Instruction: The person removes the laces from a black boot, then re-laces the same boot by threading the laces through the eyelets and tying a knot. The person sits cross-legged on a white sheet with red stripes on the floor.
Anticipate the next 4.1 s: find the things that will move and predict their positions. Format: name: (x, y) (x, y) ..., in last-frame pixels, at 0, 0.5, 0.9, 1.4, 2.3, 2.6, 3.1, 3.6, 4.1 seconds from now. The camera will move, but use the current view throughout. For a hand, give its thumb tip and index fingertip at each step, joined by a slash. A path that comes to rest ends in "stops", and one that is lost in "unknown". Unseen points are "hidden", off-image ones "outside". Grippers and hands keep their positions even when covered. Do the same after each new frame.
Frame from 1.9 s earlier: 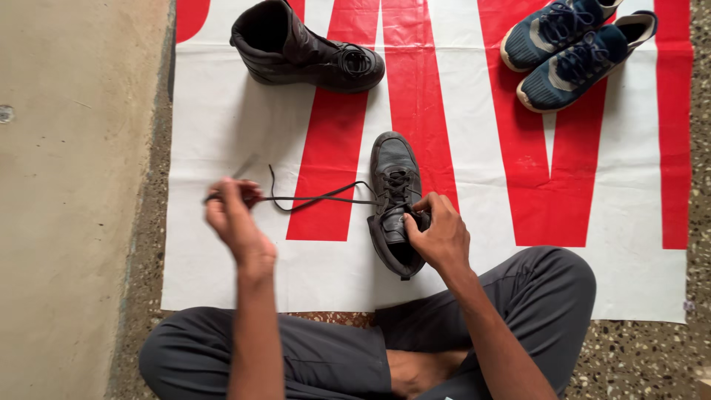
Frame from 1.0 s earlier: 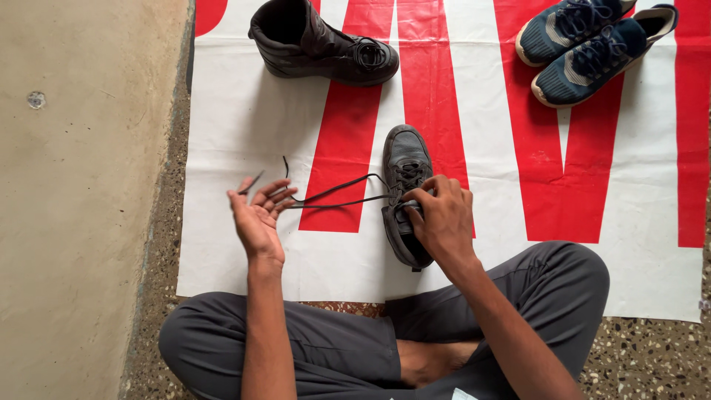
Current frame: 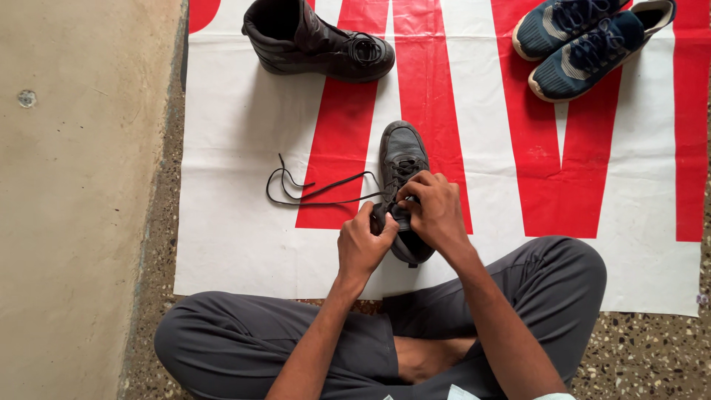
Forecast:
black shoelace: (350, 196) (367, 198) (368, 198) (370, 199) (373, 196) (375, 197) (393, 191) (383, 192) (384, 192)
right hand: (403, 202)/(402, 200) (423, 183)/(419, 183) (416, 197)/(419, 178) (401, 203)/(401, 197) (398, 205)/(398, 193) (400, 201)/(402, 197) (445, 181)/(449, 175) (399, 203)/(400, 192) (414, 196)/(408, 193)

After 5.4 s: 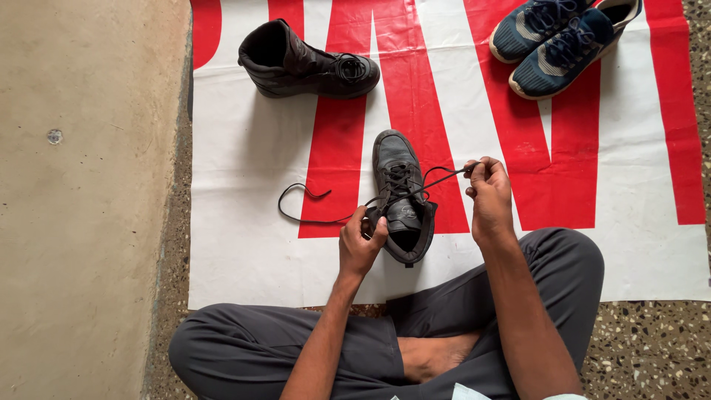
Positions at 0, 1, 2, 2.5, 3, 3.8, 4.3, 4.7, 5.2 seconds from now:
black boot: (400, 198) (397, 198) (388, 201) (390, 204) (383, 208) (370, 213) (365, 211) (365, 215) (369, 217)
black shoelace: (402, 194) (407, 192) (396, 196) (396, 196) (396, 196) (396, 196) (385, 207) (387, 212) (392, 213)
left hand: (384, 219)/(372, 226) (381, 221)/(370, 225) (400, 228)/(406, 216) (384, 218)/(379, 210) (383, 240)/(341, 220) (331, 231)/(319, 214) (361, 232)/(341, 236) (354, 226)/(346, 235) (360, 230)/(350, 228)
right hand: (476, 162)/(476, 164) (544, 154)/(544, 136) (409, 234)/(421, 201) (411, 231)/(420, 208) (404, 237)/(421, 194) (381, 234)/(384, 232) (378, 247)/(383, 240) (375, 247)/(380, 245) (382, 233)/(383, 230)

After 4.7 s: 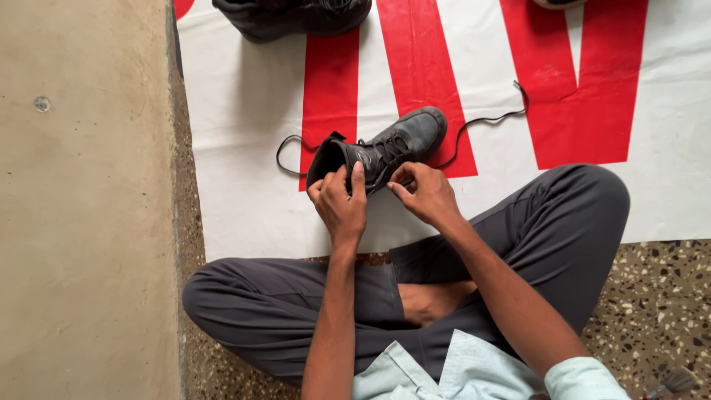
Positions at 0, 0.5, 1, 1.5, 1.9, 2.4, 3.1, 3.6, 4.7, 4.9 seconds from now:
black boot: (375, 153) (379, 155) (377, 156) (376, 157) (377, 154) (378, 155) (379, 153) (385, 156) (394, 154) (396, 153)
black shoelace: (388, 151) (391, 153) (386, 152) (382, 154) (388, 151) (385, 150) (388, 150) (403, 148) (421, 146) (423, 144)
left hand: (360, 166)/(356, 176) (368, 171)/(360, 168) (368, 175)/(353, 169) (369, 176)/(353, 173) (367, 176)/(354, 174) (367, 176)/(354, 173) (368, 177)/(356, 175) (378, 199)/(372, 190) (401, 172)/(397, 171) (403, 174)/(396, 165)
right hand: (389, 187)/(396, 183) (396, 171)/(397, 168) (388, 170)/(390, 167) (387, 154)/(390, 159) (387, 173)/(391, 170) (391, 159)/(392, 159) (388, 167)/(395, 167) (390, 174)/(393, 170) (401, 181)/(402, 173) (404, 176)/(406, 171)

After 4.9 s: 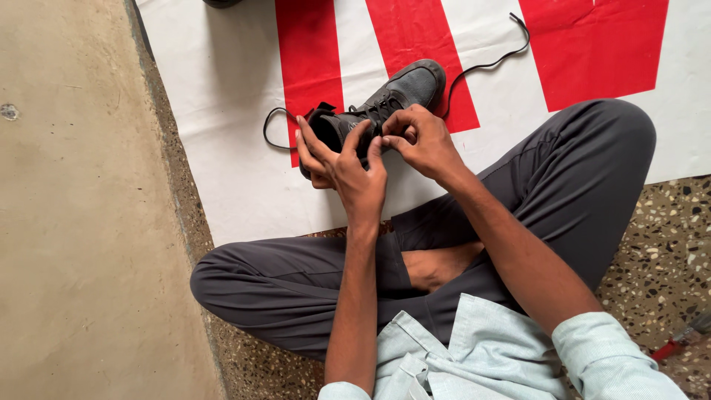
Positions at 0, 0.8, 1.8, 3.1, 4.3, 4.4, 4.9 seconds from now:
left hand: (381, 140)/(373, 131) (373, 139)/(364, 138) (378, 145)/(373, 145) (377, 141)/(368, 142) (378, 159)/(372, 148) (378, 158)/(372, 148) (379, 146)/(375, 142)
right hand: (386, 141)/(388, 134) (380, 148)/(380, 133) (389, 136)/(388, 127) (387, 146)/(388, 137) (393, 132)/(392, 129) (396, 130)/(394, 125) (385, 133)/(387, 126)

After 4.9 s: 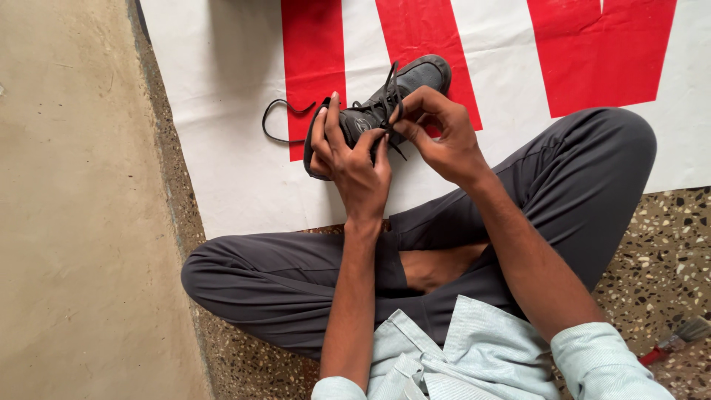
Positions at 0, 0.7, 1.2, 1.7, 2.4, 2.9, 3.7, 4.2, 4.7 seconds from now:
black shoelace: (388, 108) (384, 102) (379, 101) (378, 101) (383, 101) (389, 101) (456, 94) (429, 134) (382, 120)
left hand: (387, 139)/(383, 135) (383, 134)/(374, 128) (372, 124)/(363, 119) (369, 123)/(360, 119) (378, 118)/(369, 113) (387, 118)/(380, 113) (412, 187)/(411, 191) (376, 200)/(371, 191) (360, 163)/(344, 143)
right hand: (395, 125)/(397, 118) (399, 128)/(390, 117) (399, 142)/(399, 119) (391, 142)/(388, 128) (390, 135)/(389, 127) (402, 122)/(390, 116) (515, 51)/(499, 38) (459, 108)/(467, 115) (390, 122)/(389, 114)

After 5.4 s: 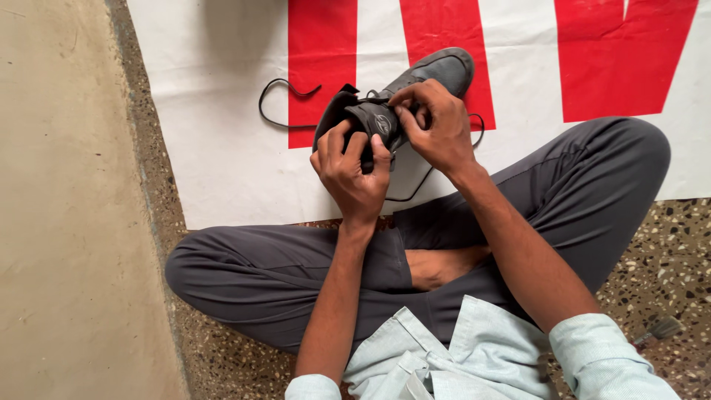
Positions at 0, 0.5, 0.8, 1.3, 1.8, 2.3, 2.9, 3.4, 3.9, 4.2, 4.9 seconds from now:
left hand: (380, 137)/(369, 136) (386, 140)/(377, 141) (387, 139)/(378, 140) (388, 137)/(372, 132) (381, 141)/(372, 124) (382, 142)/(373, 123) (376, 137)/(368, 121) (379, 137)/(371, 123) (378, 137)/(370, 123) (374, 144)/(367, 130) (429, 145)/(398, 117)
right hand: (398, 110)/(395, 102) (399, 108)/(402, 104) (398, 109)/(404, 105) (403, 107)/(406, 105) (408, 115)/(401, 104) (400, 116)/(400, 112) (401, 116)/(403, 113) (399, 115)/(404, 116) (402, 113)/(401, 110) (401, 112)/(404, 111) (415, 107)/(400, 108)

